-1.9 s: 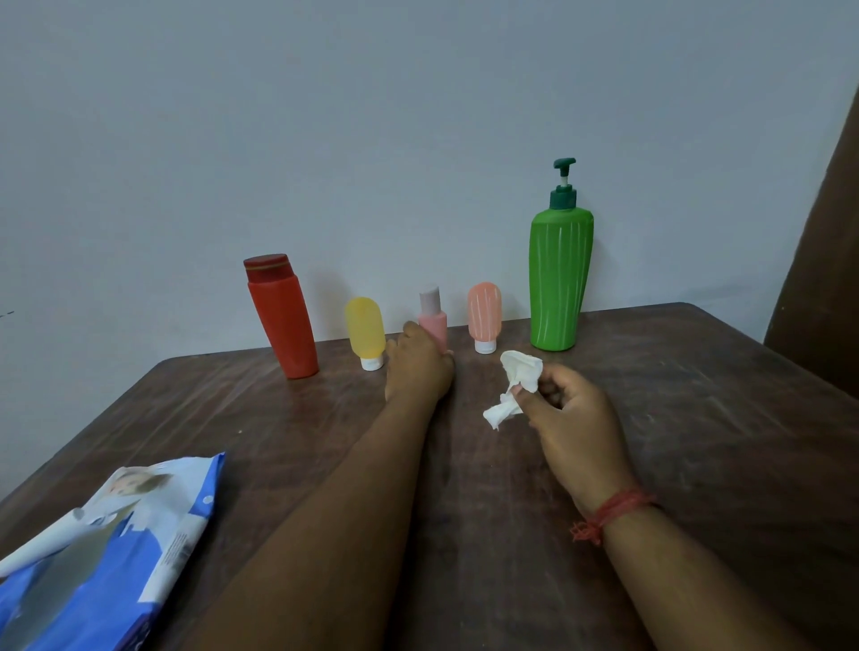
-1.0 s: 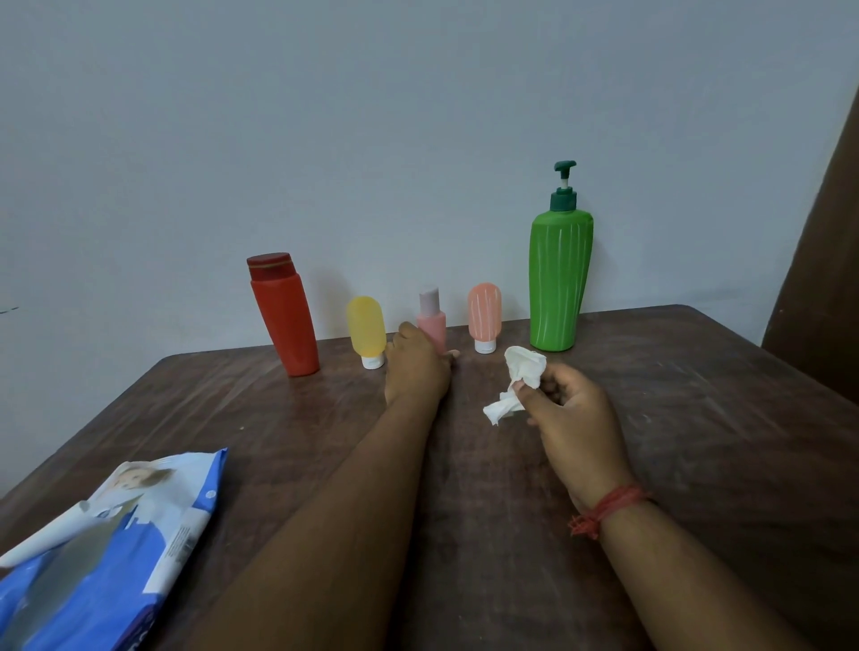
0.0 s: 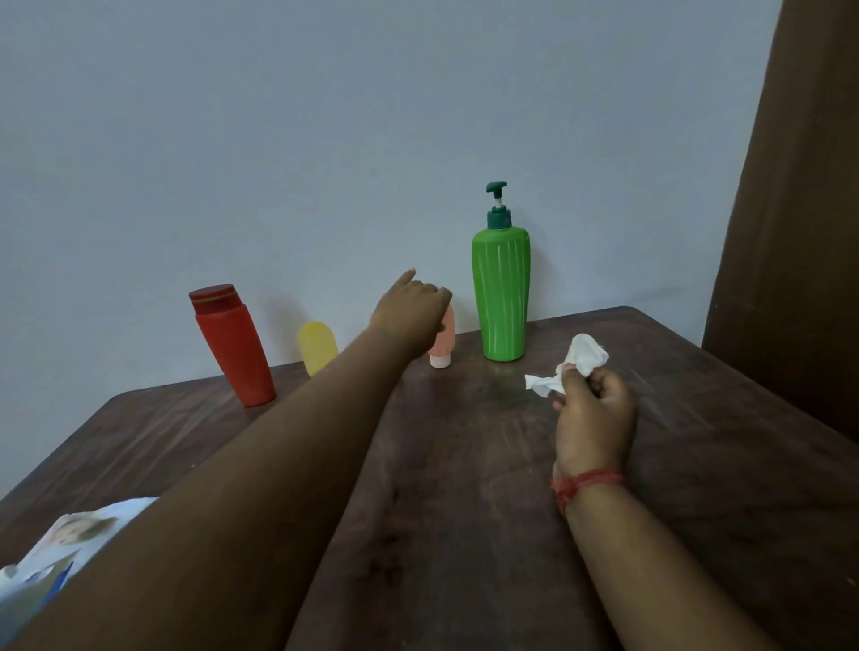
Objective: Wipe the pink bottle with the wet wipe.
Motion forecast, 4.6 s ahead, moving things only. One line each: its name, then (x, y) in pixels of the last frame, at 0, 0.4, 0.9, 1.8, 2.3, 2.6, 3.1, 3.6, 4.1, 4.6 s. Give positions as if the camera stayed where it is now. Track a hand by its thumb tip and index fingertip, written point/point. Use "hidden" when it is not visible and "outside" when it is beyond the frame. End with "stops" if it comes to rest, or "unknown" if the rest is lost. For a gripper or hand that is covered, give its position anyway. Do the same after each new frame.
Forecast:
peach-pink squeeze bottle with white cap: (444, 336) (461, 349) (354, 468) (339, 471) (347, 470) (351, 462) (365, 461) (368, 460) (364, 460) (371, 457)
white wet wipe: (576, 361) (567, 359) (457, 393) (416, 409) (386, 436) (386, 441) (402, 439) (413, 424) (410, 433) (415, 421)
left hand: (438, 320)/(437, 300) (451, 325)/(447, 315) (342, 416)/(350, 424) (313, 422)/(371, 437) (328, 428)/(379, 434) (317, 420)/(388, 449) (330, 421)/(402, 445) (333, 422)/(398, 476) (344, 428)/(389, 488) (345, 423)/(396, 467)
right hand: (565, 364)/(563, 373) (555, 364)/(553, 374) (454, 396)/(457, 401) (449, 401)/(423, 392) (397, 438)/(389, 405) (397, 445)/(383, 429) (413, 438)/(402, 428) (413, 416)/(409, 414) stops

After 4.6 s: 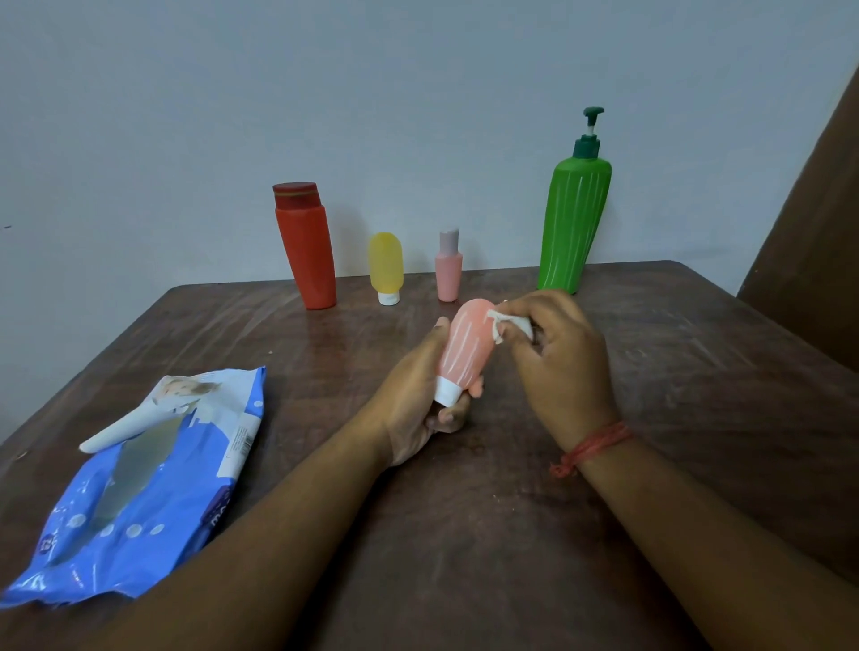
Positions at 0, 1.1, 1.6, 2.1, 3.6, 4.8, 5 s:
peach-pink squeeze bottle with white cap: (466, 350) (475, 365) (471, 357) (481, 347) (492, 353) (476, 321) (472, 318)
white wet wipe: (507, 323) hidden (474, 331) (506, 329) (510, 329) (502, 337) (499, 337)
left hand: (442, 319)/(482, 364) (457, 332)/(486, 389) (457, 331)/(485, 360) (492, 391)/(504, 358) (502, 397)/(511, 330) (464, 347)/(483, 346) (462, 347)/(482, 345)
right hand: (505, 325)/(500, 313) (499, 329)/(481, 319) (492, 328)/(479, 324) (507, 334)/(494, 322) (524, 326)/(505, 313) (497, 341)/(486, 331) (500, 340)/(487, 330)

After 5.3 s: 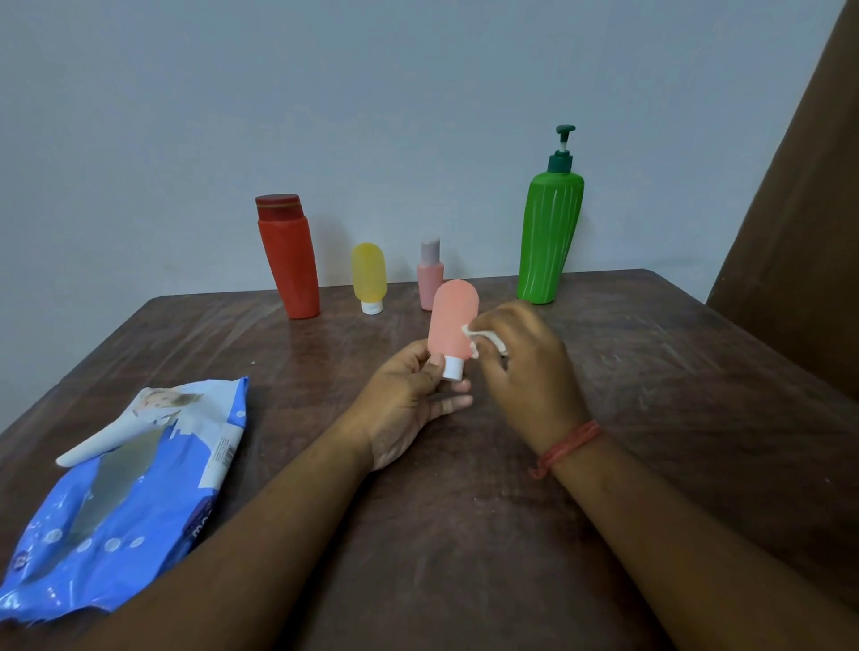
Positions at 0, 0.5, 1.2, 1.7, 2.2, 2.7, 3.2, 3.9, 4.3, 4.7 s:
peach-pink squeeze bottle with white cap: (452, 326) (459, 330) (482, 342) (462, 333) (474, 336) (454, 327) (443, 321) (472, 336) (481, 349) (485, 349)
white wet wipe: (485, 338) (494, 337) (528, 311) (488, 360) (516, 324) (481, 362) (463, 365) (507, 318) (494, 306) (507, 305)
left hand: (444, 357)/(462, 352) (451, 366)/(470, 354) (460, 371)/(483, 369) (447, 359)/(472, 360) (453, 362)/(479, 364) (442, 353)/(464, 355) (442, 355)/(452, 357) (466, 363)/(475, 357) (473, 375)/(467, 380) (470, 377)/(468, 374)
right hand: (485, 342)/(472, 330) (494, 336)/(484, 326) (520, 310)/(526, 300) (479, 354)/(484, 346) (506, 326)/(512, 313) (470, 359)/(481, 355) (456, 363)/(455, 357) (503, 318)/(501, 312) (504, 312)/(491, 304) (525, 310)/(502, 299)

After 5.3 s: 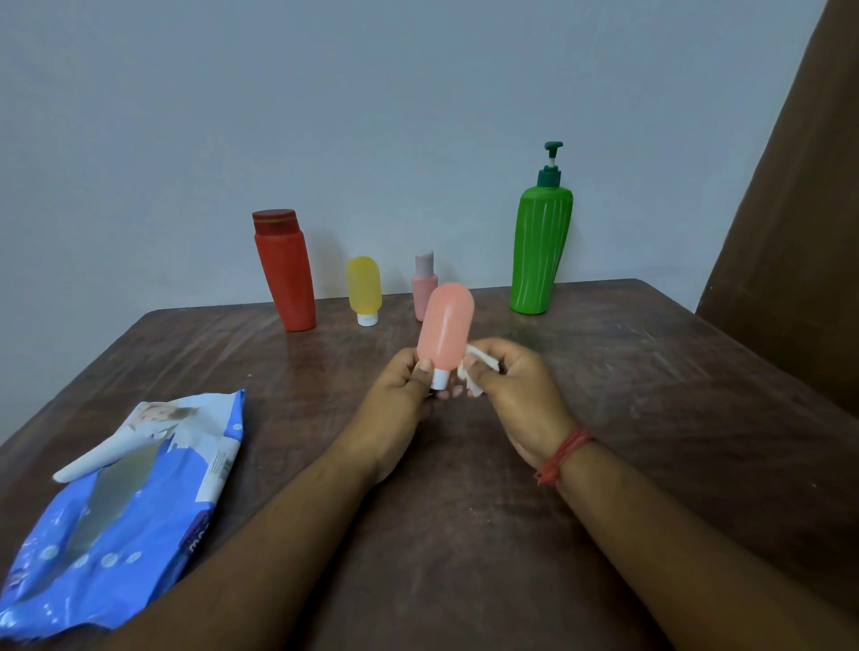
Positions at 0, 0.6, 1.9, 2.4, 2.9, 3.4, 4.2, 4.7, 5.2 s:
peach-pink squeeze bottle with white cap: (446, 333) (426, 326) (416, 329) (428, 322) (428, 321) (419, 324) (436, 331) (470, 350) (470, 346)
white wet wipe: (476, 366) (463, 363) (460, 365) (456, 367) (453, 370) (448, 380) (473, 359) (517, 323) (517, 327)
left hand: (430, 358)/(450, 366) (431, 359)/(444, 355) (429, 361)/(424, 356) (421, 354)/(438, 352) (408, 341)/(446, 348) (397, 339)/(438, 353) (447, 356)/(458, 371) (467, 380)/(471, 369) (461, 373)/(477, 377)
right hand: (466, 357)/(453, 356) (453, 362)/(453, 359) (449, 362)/(449, 360) (448, 364)/(446, 362) (447, 369)/(440, 362) (445, 369)/(444, 366) (470, 350)/(469, 349) (519, 322)/(504, 304) (513, 321)/(508, 305)

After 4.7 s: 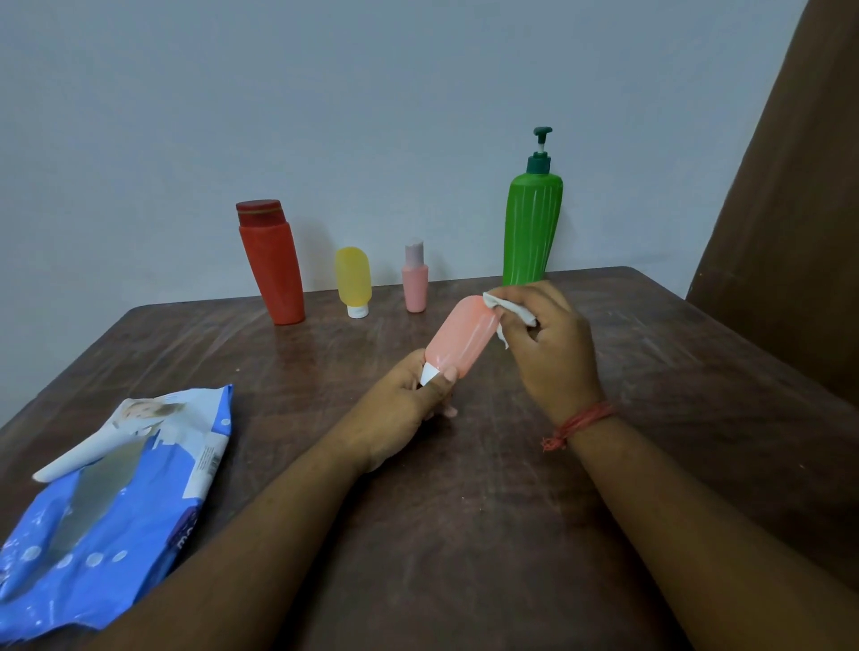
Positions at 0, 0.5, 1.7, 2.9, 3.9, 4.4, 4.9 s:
peach-pink squeeze bottle with white cap: (460, 340) (460, 335) (432, 324) (448, 341) (456, 306) (437, 325) (424, 321)
white wet wipe: (507, 311) (507, 315) (456, 372) (466, 325) (440, 343) (454, 326) (450, 333)
left hand: (458, 370)/(462, 359) (451, 362)/(468, 367) (430, 347)/(446, 355) (459, 378)/(461, 369) (457, 371)/(465, 351) (443, 360)/(453, 361) (432, 349)/(444, 361)
right hand: (509, 311)/(494, 293) (503, 309)/(498, 293) (450, 365)/(447, 360) (482, 328)/(463, 312) (463, 351)/(434, 338) (477, 308)/(461, 304) (464, 339)/(447, 320)

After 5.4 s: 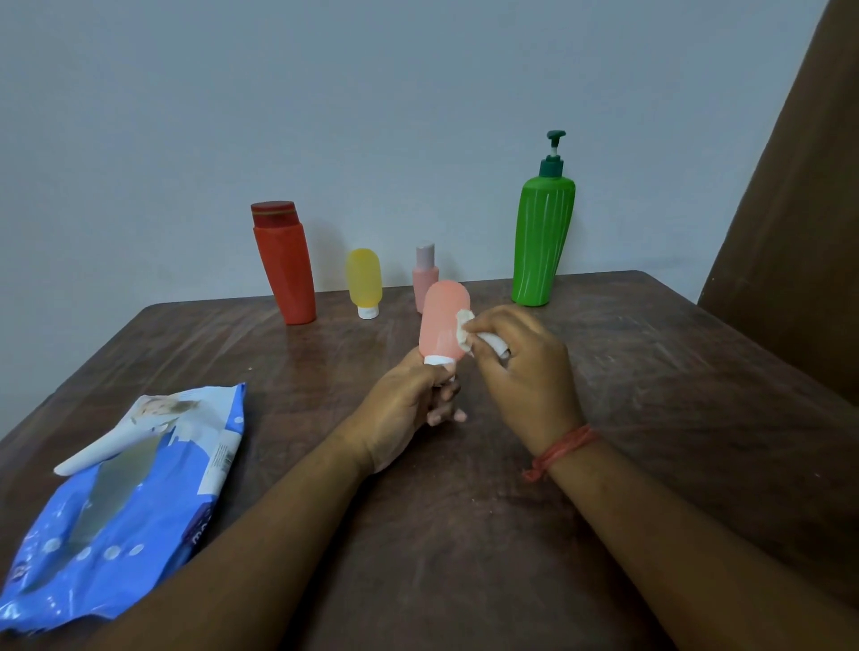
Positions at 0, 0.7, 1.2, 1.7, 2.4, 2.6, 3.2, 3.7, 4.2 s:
peach-pink squeeze bottle with white cap: (443, 323) (457, 334) (451, 327) (448, 329) (453, 334) (471, 344) (470, 347) (463, 339) (477, 358)
white wet wipe: (475, 334) (462, 333) (467, 325) (460, 334) (474, 337) (509, 316) (474, 326) (454, 355) (479, 324)
left hand: (450, 369)/(464, 363) (464, 378)/(469, 368) (459, 375)/(464, 366) (457, 377)/(468, 366) (455, 377)/(462, 379) (464, 391)/(468, 389) (467, 394)/(468, 390) (469, 387)/(478, 384) (474, 390)/(480, 385)
right hand: (474, 340)/(470, 336) (474, 338)/(469, 334) (481, 338)/(473, 328) (478, 332)/(462, 316) (482, 334)/(475, 324) (516, 311)/(509, 300) (497, 332)/(480, 324) (483, 352)/(458, 349) (498, 329)/(475, 320)

